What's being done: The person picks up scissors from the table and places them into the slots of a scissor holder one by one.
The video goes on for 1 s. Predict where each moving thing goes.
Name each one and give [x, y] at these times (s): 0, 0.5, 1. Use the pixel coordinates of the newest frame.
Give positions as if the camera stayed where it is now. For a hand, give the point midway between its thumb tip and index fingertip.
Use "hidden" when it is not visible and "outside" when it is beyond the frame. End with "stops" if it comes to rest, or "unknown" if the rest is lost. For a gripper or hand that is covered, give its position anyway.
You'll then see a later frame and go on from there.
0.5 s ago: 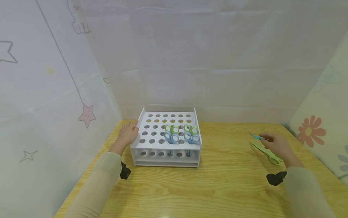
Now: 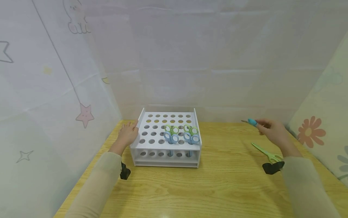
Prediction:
small teal-handled scissors: [251, 122] [241, 111] [226, 101]
right hand: [260, 123] [252, 111] [240, 98]

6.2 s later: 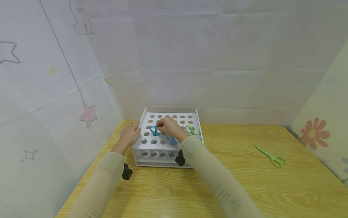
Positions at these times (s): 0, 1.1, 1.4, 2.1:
right hand: [160, 129] [163, 125] [166, 121] [186, 111]

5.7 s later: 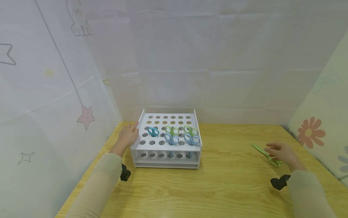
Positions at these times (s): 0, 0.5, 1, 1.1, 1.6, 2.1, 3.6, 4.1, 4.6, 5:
light green scissors: [268, 156] [268, 156] [270, 156] [270, 156] [271, 154] [266, 144] [248, 132] [242, 132] [238, 135] [237, 132]
right hand: [270, 147] [275, 157] [276, 161] [277, 162] [280, 155] [274, 144] [254, 122] [252, 122] [250, 125] [250, 122]

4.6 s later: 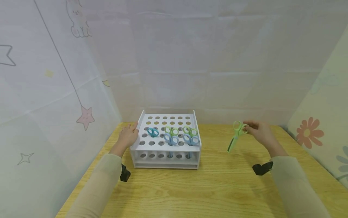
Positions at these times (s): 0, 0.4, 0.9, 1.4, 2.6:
light green scissors: [237, 134] [235, 131] [232, 120] [221, 110] hidden
right hand: [249, 125] [248, 122] [246, 112] [235, 102] unknown

